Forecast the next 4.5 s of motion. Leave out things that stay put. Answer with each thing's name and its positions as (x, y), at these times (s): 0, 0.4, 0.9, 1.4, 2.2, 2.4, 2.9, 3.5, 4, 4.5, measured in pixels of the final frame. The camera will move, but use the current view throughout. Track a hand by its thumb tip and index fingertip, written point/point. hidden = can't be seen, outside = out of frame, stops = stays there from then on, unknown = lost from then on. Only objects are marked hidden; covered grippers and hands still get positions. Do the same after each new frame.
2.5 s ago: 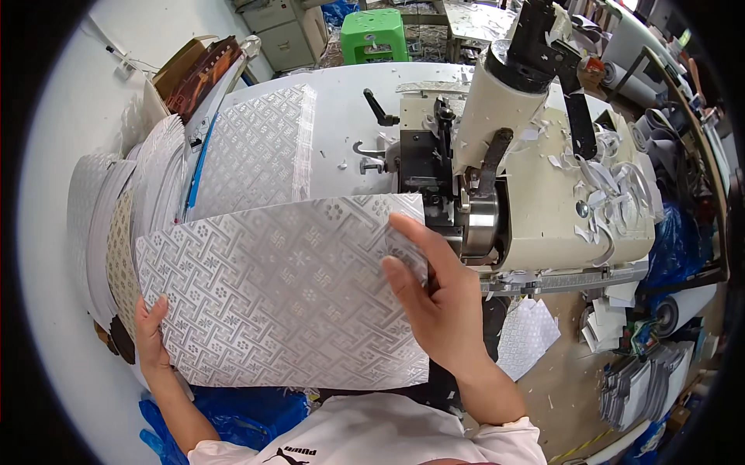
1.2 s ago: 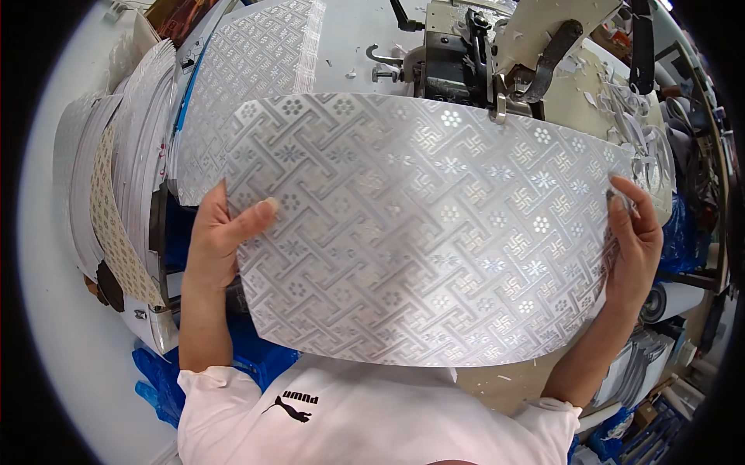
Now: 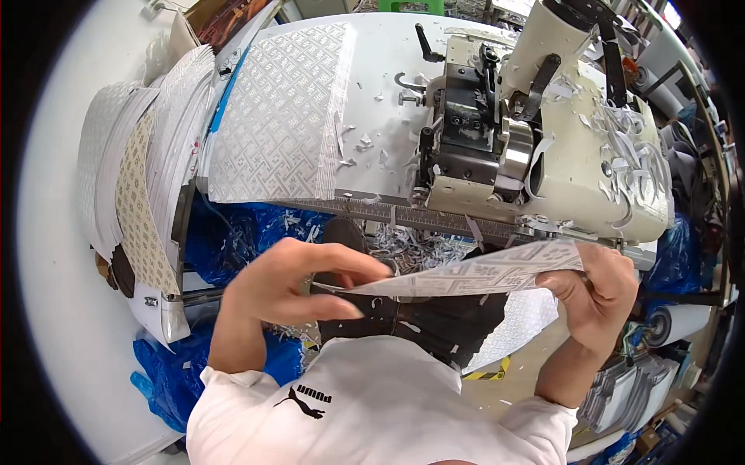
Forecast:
silver patterned sheet: (466, 277) (374, 237) (377, 209) (466, 219) (590, 350) (607, 344) (496, 343) stops
silver patterned sheet: (277, 114) (277, 114) (277, 114) (277, 114) (277, 114) (277, 114) (277, 114) (232, 146) (255, 250) (336, 239)
left hand: (358, 311)/(376, 272) (285, 242)/(291, 226) (287, 192)/(295, 180) (392, 209)/(398, 196) (532, 342)/(555, 325) (397, 234)/(405, 201) (293, 196)/(299, 157) (284, 187)/(288, 176) (324, 363)/(332, 339) (278, 225)/(277, 200)
right hand: (531, 290)/(543, 245) (469, 218)/(480, 192) (473, 182)/(483, 156) (572, 199)/(576, 178) (640, 359)/(642, 342) (626, 403)/(631, 398) (496, 386)/(491, 388) (485, 274)/(481, 261) (361, 186)/(363, 164) (453, 245)/(466, 196)

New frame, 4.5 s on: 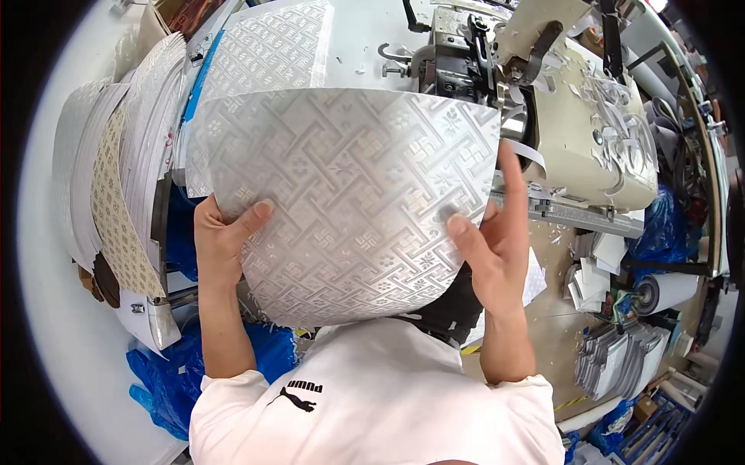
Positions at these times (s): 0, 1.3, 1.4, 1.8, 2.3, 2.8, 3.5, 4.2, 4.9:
silver patterned sheet: (355, 203) (565, 193) (578, 193) (618, 303) (348, 222) (318, 200) (434, 202) (604, 215) (370, 195)
left hand: (263, 208)/(259, 182) (514, 208)/(514, 198) (536, 208)/(534, 199) (479, 313)/(502, 289) (185, 253)/(184, 225) (164, 189)/(175, 171) (276, 195)/(280, 168) (550, 216)/(551, 204) (280, 218)/(278, 199)
right hand: (454, 215)/(464, 163) (642, 192)/(639, 170) (653, 195)/(647, 176) (624, 306)/(620, 262) (493, 195)/(496, 170) (464, 152)/(471, 125) (591, 175)/(592, 155) (700, 196)/(704, 182) (463, 182)/(473, 149)

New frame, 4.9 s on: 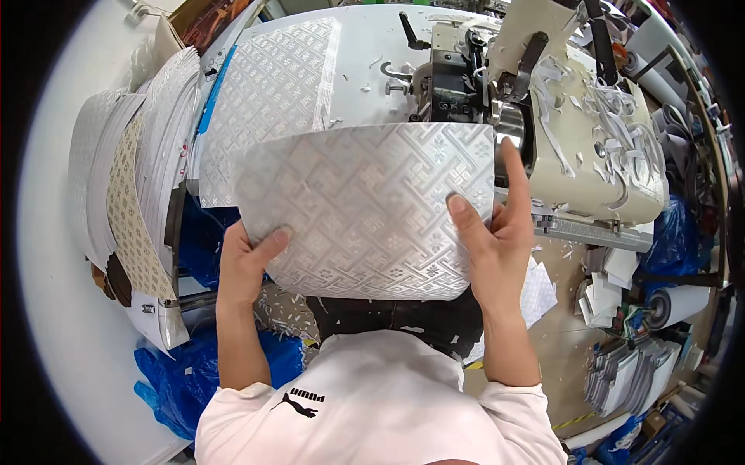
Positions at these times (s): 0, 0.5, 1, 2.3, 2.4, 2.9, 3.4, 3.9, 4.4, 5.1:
silver patterned sheet: (370, 212) (366, 198) (418, 203) (554, 317) (552, 333) (571, 335) (496, 337) stops
silver patterned sheet: (268, 91) (268, 91) (268, 91) (268, 91) (268, 91) (268, 91) (240, 122) (266, 261) (332, 244) (389, 217)
left hand: (284, 231)/(285, 213) (275, 186)/(282, 172) (333, 192)/(337, 178) (529, 334)/(557, 353) (531, 332)/(557, 346) (295, 196)/(285, 156) (259, 181)/(259, 165) (333, 364)/(337, 342) (277, 237)/(278, 215) (307, 223)/(315, 208)
right hand: (457, 200)/(470, 167) (455, 173)/(467, 146) (518, 176)/(527, 152) (623, 341)/(629, 332) (618, 355)/(624, 346) (522, 384)/(523, 385) (528, 308)/(532, 300) (362, 197)/(363, 185) (463, 226)/(490, 178) (498, 188)/(507, 159)

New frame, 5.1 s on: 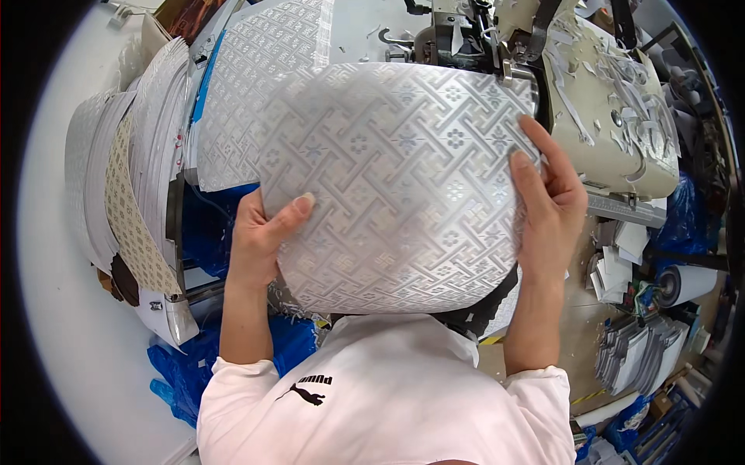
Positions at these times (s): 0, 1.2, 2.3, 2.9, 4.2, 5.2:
silver patterned sheet: (398, 188) (547, 294) (316, 206) (392, 207) (501, 269) (342, 181)
left hand: (308, 202)/(316, 186) (409, 303)/(423, 283) (172, 182)/(184, 163) (220, 172)/(226, 149) (428, 282)/(453, 253) (230, 186)/(242, 167)
right hand: (514, 156)/(521, 126) (641, 284)/(651, 251) (488, 139)/(486, 115) (577, 149)/(576, 127) (544, 280)/(549, 235) (447, 160)/(452, 121)

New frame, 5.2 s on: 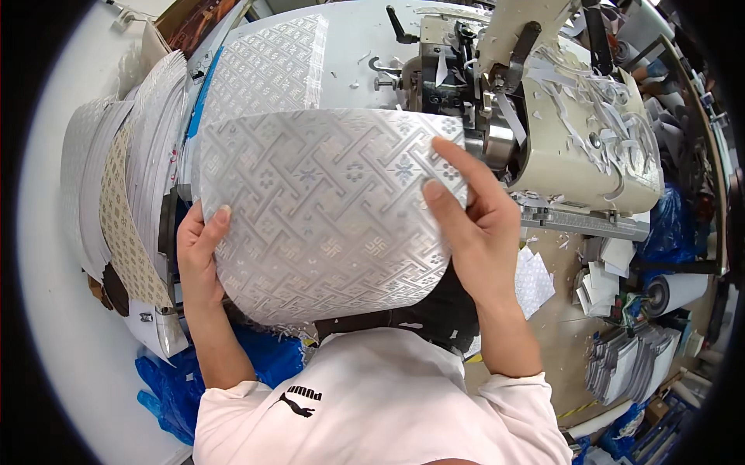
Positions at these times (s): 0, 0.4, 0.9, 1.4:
silver patterned sheet: (332, 212) (353, 195) (451, 197) (573, 215)
left hand: (225, 206)/(236, 188) (249, 180)/(259, 165) (360, 196)/(369, 185) (525, 225)/(524, 222)
right hand: (429, 187)/(434, 150) (457, 165)/(461, 138) (559, 173)/(561, 150) (661, 214)/(673, 191)

